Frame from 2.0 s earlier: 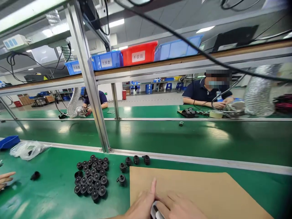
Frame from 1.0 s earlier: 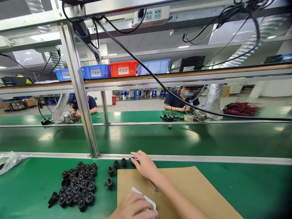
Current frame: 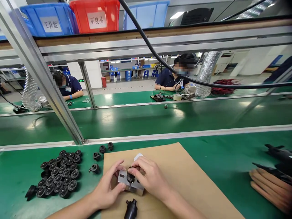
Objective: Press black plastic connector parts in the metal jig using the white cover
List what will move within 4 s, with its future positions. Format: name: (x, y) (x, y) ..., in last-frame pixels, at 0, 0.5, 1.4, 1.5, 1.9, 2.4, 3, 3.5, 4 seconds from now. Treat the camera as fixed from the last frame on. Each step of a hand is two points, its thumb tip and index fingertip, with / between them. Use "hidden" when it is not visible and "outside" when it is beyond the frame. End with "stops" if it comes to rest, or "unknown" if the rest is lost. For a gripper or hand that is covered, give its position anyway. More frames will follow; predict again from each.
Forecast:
slotted metal jig base: (131, 182) (130, 184) (129, 176) (129, 175) (128, 176) (128, 176) (130, 181) stops
silver-white square cover: (138, 158) (138, 158) (147, 159) (147, 159) (132, 169) (129, 170) (130, 176) (132, 177) (133, 179)
left hand: (125, 183)/(124, 161) (124, 180)/(123, 160) (123, 183)/(121, 160) (123, 183)/(121, 160) (126, 186)/(122, 160) (128, 187)/(122, 161) (126, 185)/(122, 156) (127, 188)/(122, 156) (126, 190)/(122, 156)
right hand: (131, 167)/(134, 171) (133, 179)/(129, 171) (149, 165)/(141, 153) (150, 165)/(142, 153) (135, 176)/(128, 160) (131, 183)/(124, 165) (133, 190)/(121, 163) (133, 195)/(123, 160) (133, 193)/(121, 167)

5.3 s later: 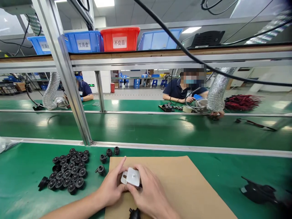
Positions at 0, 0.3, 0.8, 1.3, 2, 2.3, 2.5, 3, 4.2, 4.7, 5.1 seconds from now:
slotted metal jig base: (130, 181) (133, 192) (132, 192) (132, 190) (133, 185) (131, 184) (131, 184) (132, 182) (133, 183) (133, 182) (132, 179)
silver-white square cover: (133, 177) (134, 185) (133, 185) (134, 183) (143, 164) (140, 165) (144, 164) (144, 164) (144, 164) (144, 164) (147, 169)
black plastic connector: hidden hidden hidden hidden (128, 181) (127, 213) (127, 218) (136, 209) stops
black plastic connector: (117, 151) (117, 151) (117, 151) (117, 151) (117, 151) (117, 151) (117, 152) (137, 163) (133, 175) stops
left hand: (132, 189)/(127, 157) (128, 194)/(130, 160) (128, 194)/(129, 159) (129, 195)/(128, 159) (128, 185)/(130, 166) outside/(144, 204) outside/(144, 198) (120, 192)/(129, 166) (129, 182)/(127, 162) (128, 182)/(127, 162) (126, 185)/(127, 163)
right hand: (134, 187)/(132, 172) (143, 201)/(129, 172) (141, 200)/(127, 175) (140, 194)/(128, 177) (140, 167)/(141, 159) (135, 162)/(133, 156) (120, 154)/(117, 150) (139, 153)/(141, 160) (135, 177)/(132, 169) (139, 173)/(135, 161) (148, 177)/(141, 161)

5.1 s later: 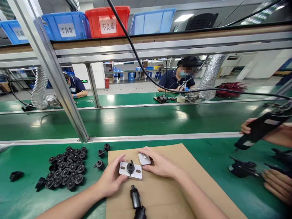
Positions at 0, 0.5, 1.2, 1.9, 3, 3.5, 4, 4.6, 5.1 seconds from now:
silver-white square cover: (144, 159) (134, 162) (131, 165) (133, 169) (135, 171) (132, 169) (130, 170) (130, 171) (127, 164)
left hand: (125, 177)/(125, 156) (127, 176)/(124, 155) (130, 177)/(124, 153) (126, 178)/(125, 154) (126, 181)/(124, 153) (127, 178)/(124, 152) (124, 178)/(124, 150) (124, 175)/(124, 149) (121, 171)/(120, 148)
right hand: (145, 167)/(138, 152) (133, 170)/(127, 154) (129, 176)/(125, 154) (132, 185)/(125, 154) (133, 190)/(124, 154) (130, 178)/(125, 157) (134, 180)/(127, 158) (138, 184)/(124, 163) (129, 176)/(125, 161)

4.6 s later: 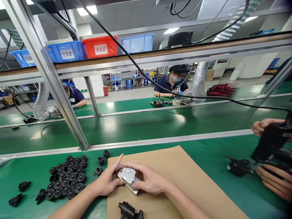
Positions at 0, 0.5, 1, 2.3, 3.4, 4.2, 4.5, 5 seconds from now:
slotted metal jig base: (128, 181) (126, 173) (132, 194) (125, 176) (131, 179) stops
silver-white square cover: (128, 175) (126, 168) (130, 181) (133, 162) (137, 159) stops
black plastic connector: hidden hidden hidden (137, 198) (148, 203) stops
black plastic connector: (106, 154) (106, 154) (106, 154) (106, 154) (137, 171) (132, 173) (131, 171) (131, 170)
left hand: (124, 181)/(123, 154) (122, 177)/(119, 153) (130, 197)/(121, 157) (136, 212)/(139, 185) (126, 188)/(126, 162) (129, 187)/(126, 163) (128, 182)/(125, 162) (128, 181)/(125, 161)
right hand: (138, 188)/(123, 167) (129, 181)/(124, 166) (134, 198)/(121, 178) (129, 160)/(126, 152) (135, 159)/(141, 165) (131, 166)/(136, 173) (133, 169)/(133, 165) (136, 174)/(129, 166)

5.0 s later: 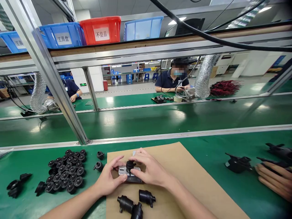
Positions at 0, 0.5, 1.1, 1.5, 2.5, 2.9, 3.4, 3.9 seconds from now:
silver-white square cover: (136, 155) (136, 155) (136, 155) (139, 152) (130, 167) (130, 169) stops
right hand: (135, 170)/(128, 162) (133, 169)/(129, 163) (138, 160)/(134, 150) (144, 155)/(140, 142) (135, 174)/(126, 163) (132, 181)/(126, 163) (130, 184)/(125, 153) (130, 185)/(123, 155)

